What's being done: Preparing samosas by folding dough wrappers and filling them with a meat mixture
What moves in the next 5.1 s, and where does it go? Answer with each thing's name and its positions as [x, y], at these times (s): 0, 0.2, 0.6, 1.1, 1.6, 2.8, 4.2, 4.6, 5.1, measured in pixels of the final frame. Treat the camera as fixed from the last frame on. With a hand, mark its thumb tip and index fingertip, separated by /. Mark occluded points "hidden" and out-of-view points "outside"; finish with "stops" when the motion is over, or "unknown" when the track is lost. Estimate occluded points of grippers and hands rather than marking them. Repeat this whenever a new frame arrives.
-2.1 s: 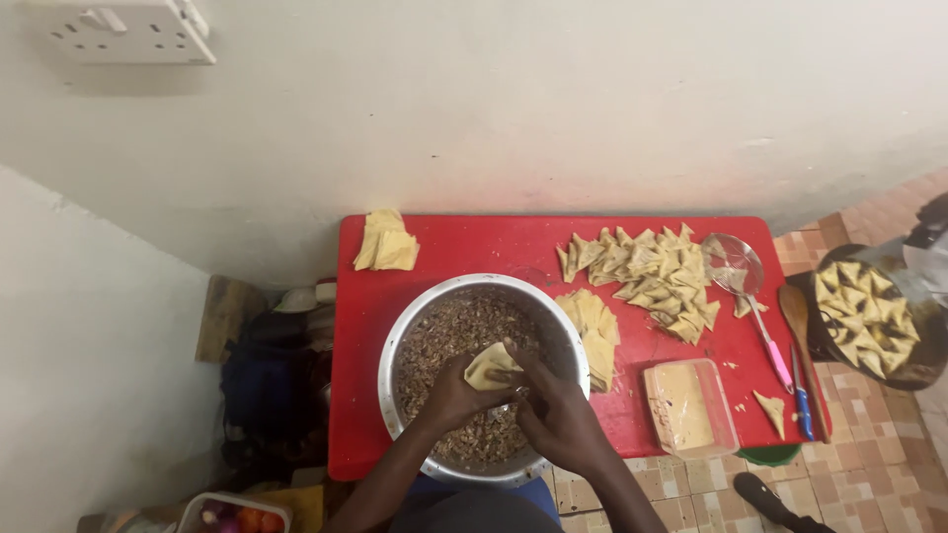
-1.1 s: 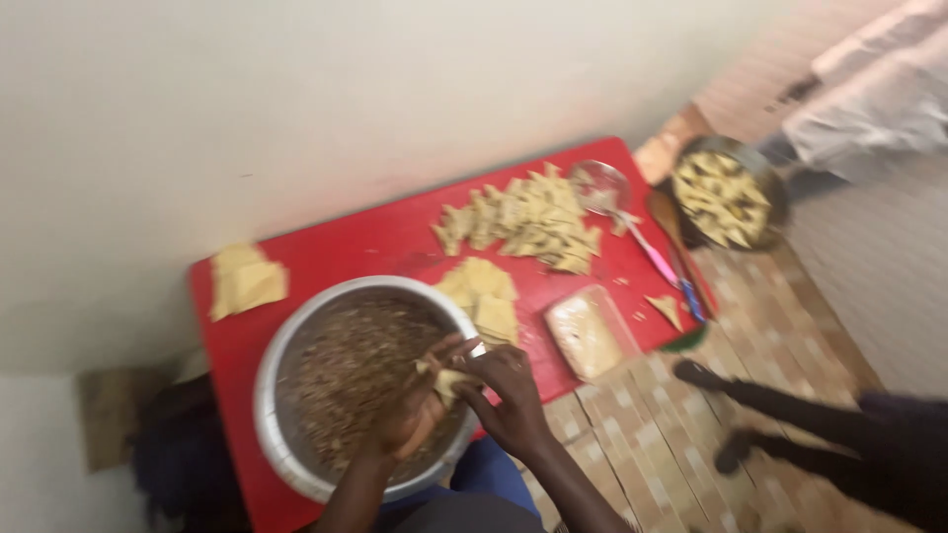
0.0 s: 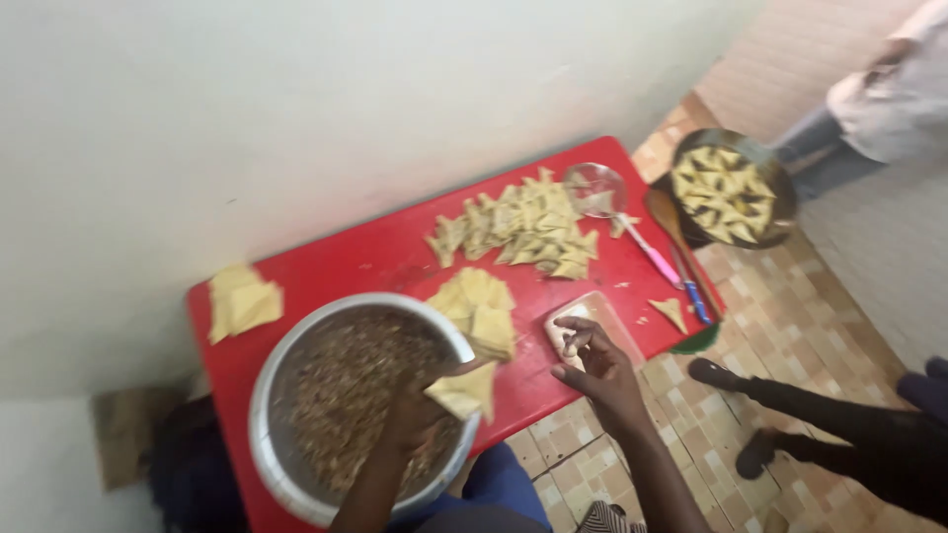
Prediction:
filled dough samosa: [465, 391] [452, 391] [447, 375] [555, 279] hidden hidden hidden hidden hidden
samosa dough wrapper: [492, 332] [492, 332] [492, 332] [492, 332] [492, 332] [435, 370] [310, 417] [344, 408] [371, 423]
left hand: [474, 404]/[472, 365] [465, 399]/[464, 365] [442, 366]/[437, 342] [563, 279]/[559, 286] [535, 241]/[533, 221] [425, 387]/[422, 369] [314, 450]/[280, 401] [358, 439]/[324, 383] [384, 451]/[359, 389]
right hand: [553, 369]/[570, 359] [462, 429]/[464, 387] [443, 401]/[465, 359] [591, 362]/[601, 336] [514, 344]/[513, 323] [440, 372]/[440, 349] [421, 444]/[423, 442] [408, 406]/[404, 405] [367, 419]/[371, 385]

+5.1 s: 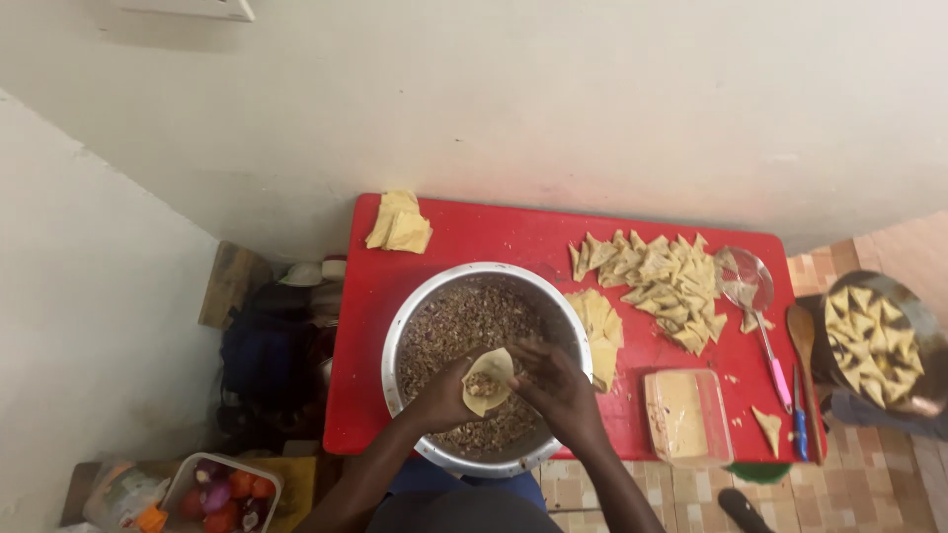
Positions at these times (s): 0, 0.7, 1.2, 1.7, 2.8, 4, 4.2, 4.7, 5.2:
samosa dough wrapper: [487, 382] [499, 359] [503, 379] [568, 386] [577, 401] [700, 322] hidden hidden hidden
flat folded dough wrapper: hidden hidden hidden hidden hidden hidden hidden [616, 345] [582, 349]
left hand: [500, 412]/[494, 349] [519, 388]/[516, 374] [533, 408]/[544, 387] [573, 377]/[577, 373] [584, 411]/[589, 377] [699, 342]/[695, 346] [679, 328]/[685, 325] [596, 341]/[599, 329] [589, 360]/[590, 333]
right hand: [512, 377]/[521, 350] [529, 393]/[513, 338] [532, 387]/[524, 370] [626, 393]/[632, 380] [654, 426]/[666, 406] [684, 449]/[691, 427] [652, 396]/[654, 385] [641, 347]/[640, 336] [626, 347]/[627, 328]

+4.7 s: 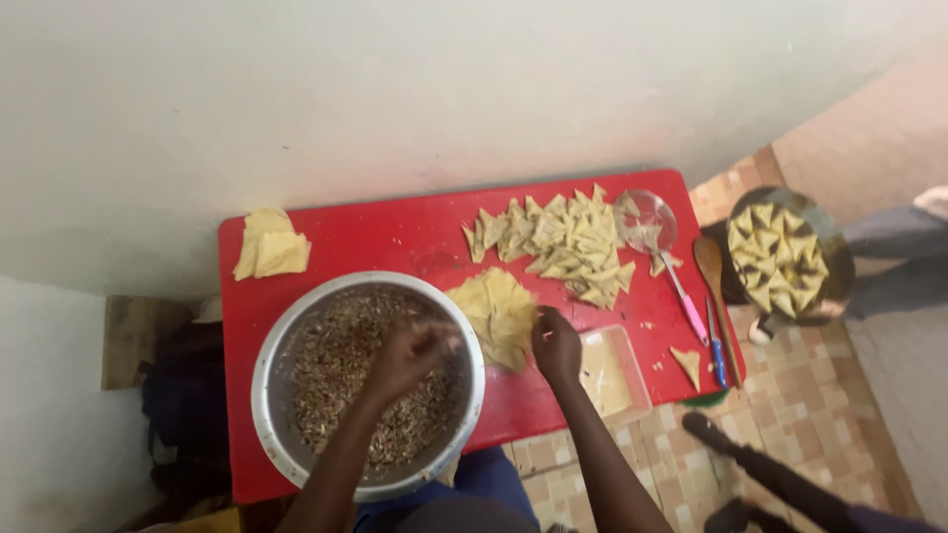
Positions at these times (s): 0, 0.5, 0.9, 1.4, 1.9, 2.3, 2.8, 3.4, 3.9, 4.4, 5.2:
flat folded dough wrapper: [512, 326] [466, 344] [467, 350] [507, 357] [495, 350] [499, 363] [459, 312] [240, 208] [297, 283] [312, 273] [312, 273]
left hand: [456, 343]/[463, 327] [453, 364]/[456, 332] [428, 383]/[437, 311] [490, 388]/[485, 340] [471, 360]/[505, 355] [472, 380]/[470, 351] [453, 347]/[459, 325] [236, 186]/[242, 191] [284, 262]/[282, 263] [262, 271]/[264, 260] [260, 265]/[267, 265]
right hand: [536, 323]/[536, 311] [486, 343]/[492, 319] [472, 355]/[481, 329] [512, 358]/[518, 333] [523, 357]/[523, 334] [522, 367]/[530, 342] [568, 372]/[578, 351] [567, 374]/[576, 357] [558, 373]/[564, 355] [544, 364]/[549, 350] [541, 370]/[547, 357]

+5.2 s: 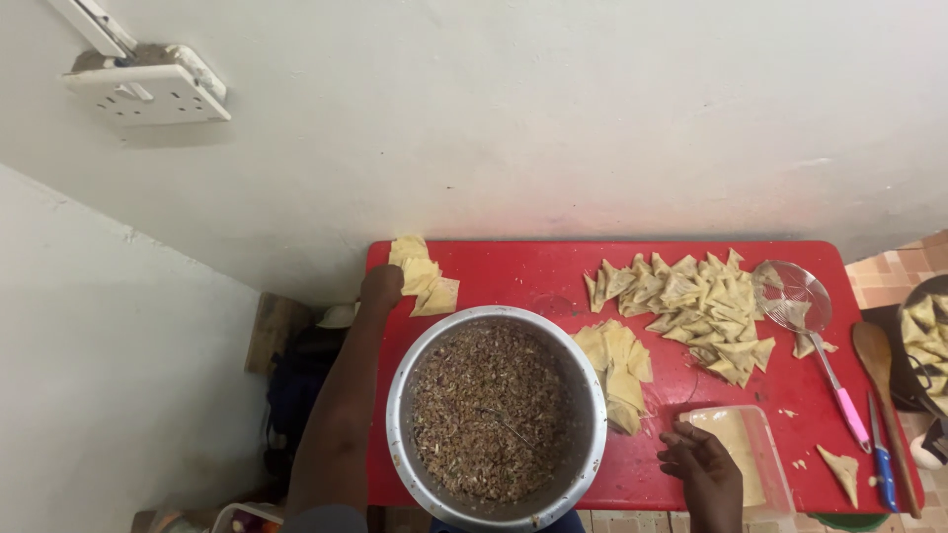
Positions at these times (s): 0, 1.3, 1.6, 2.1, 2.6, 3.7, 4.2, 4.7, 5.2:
samosa dough wrapper: hidden [557, 421] [529, 411] [504, 456] [447, 447] [468, 424] [436, 440] [451, 428] [473, 450]
small metal spoon: [502, 423] hidden hidden hidden hidden [514, 428] [515, 432] [517, 436] hidden
left hand: [392, 287]/[397, 287] [521, 456]/[530, 442] [521, 429]/[509, 403] [508, 514]/[509, 404] [475, 483]/[472, 431] [469, 455]/[461, 389] [441, 461]/[440, 414] [464, 456]/[458, 392] [492, 482]/[482, 407]
right hand: [667, 438]/[674, 426] [579, 405]/[583, 374] [544, 419]/[550, 392] [511, 424]/[509, 396] [512, 428]/[519, 437] [520, 459]/[517, 454] [515, 465]/[517, 469] [531, 461]/[523, 457] [495, 431]/[503, 397]

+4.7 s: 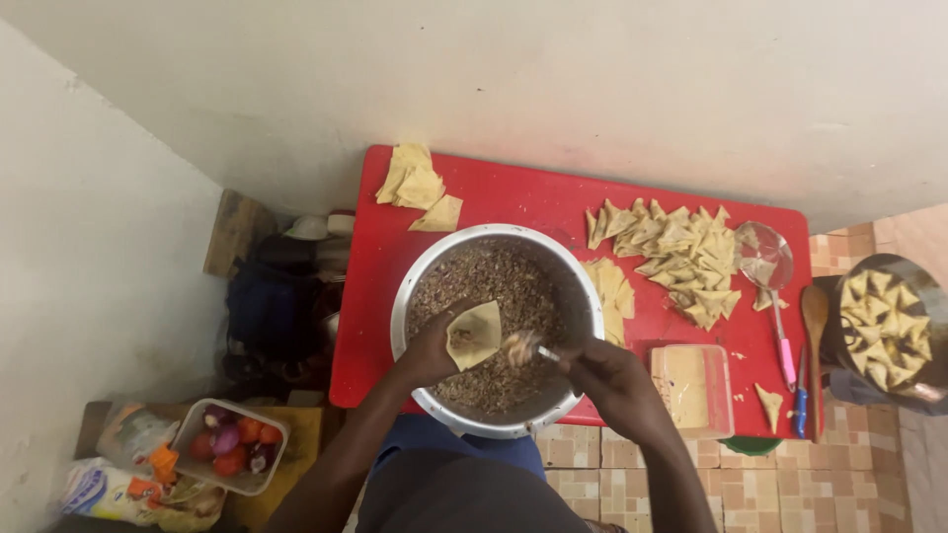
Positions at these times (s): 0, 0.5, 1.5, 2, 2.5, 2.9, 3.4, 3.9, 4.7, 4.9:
samosa dough wrapper: [474, 336] [499, 357] [505, 343] [556, 359] [606, 354] [622, 349] [633, 380] [601, 339] [729, 271] hidden
left hand: [485, 363]/[483, 302] [512, 387]/[506, 319] [519, 359]/[528, 341] [566, 332]/[586, 322] [607, 355]/[607, 343] [627, 357]/[626, 339] [632, 394]/[642, 363] [593, 334]/[591, 313] [712, 297]/[722, 290] [708, 299]/[715, 287]
right hand: [562, 368]/[552, 364] [528, 339]/[534, 310] [521, 346]/[537, 311] [567, 362]/[569, 333] [679, 432]/[689, 415] [665, 428]/[669, 420] [714, 405]/[732, 397] [603, 379]/[631, 367] [706, 425]/[708, 410] [669, 380]/[669, 367]

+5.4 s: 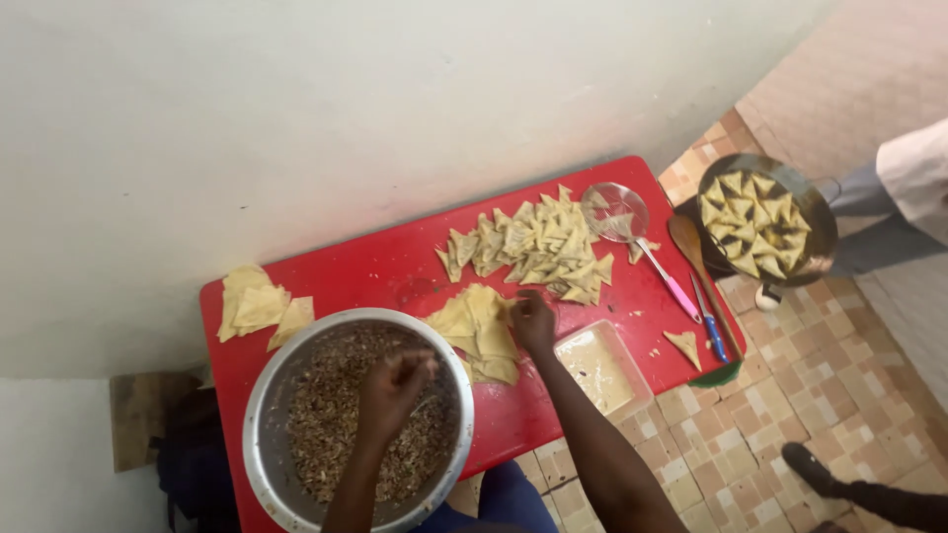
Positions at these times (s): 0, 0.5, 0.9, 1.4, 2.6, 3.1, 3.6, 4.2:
samosa dough wrapper: [493, 326] [455, 366] [415, 396] [355, 440] [322, 454] [288, 467] [286, 457] [293, 451]
left hand: [433, 362]/[436, 356] [443, 392]/[449, 347] [408, 402]/[405, 363] [376, 483]/[364, 379] [366, 479]/[347, 417] [308, 504]/[283, 441] [301, 492]/[279, 441] [309, 483]/[285, 429]
right hand: [514, 309]/[517, 293] [487, 363]/[487, 345] [417, 398]/[415, 369] [329, 402]/[327, 389] [309, 409]/[311, 401] [401, 426]/[409, 429] [424, 465]/[420, 464] [405, 464]/[406, 460]

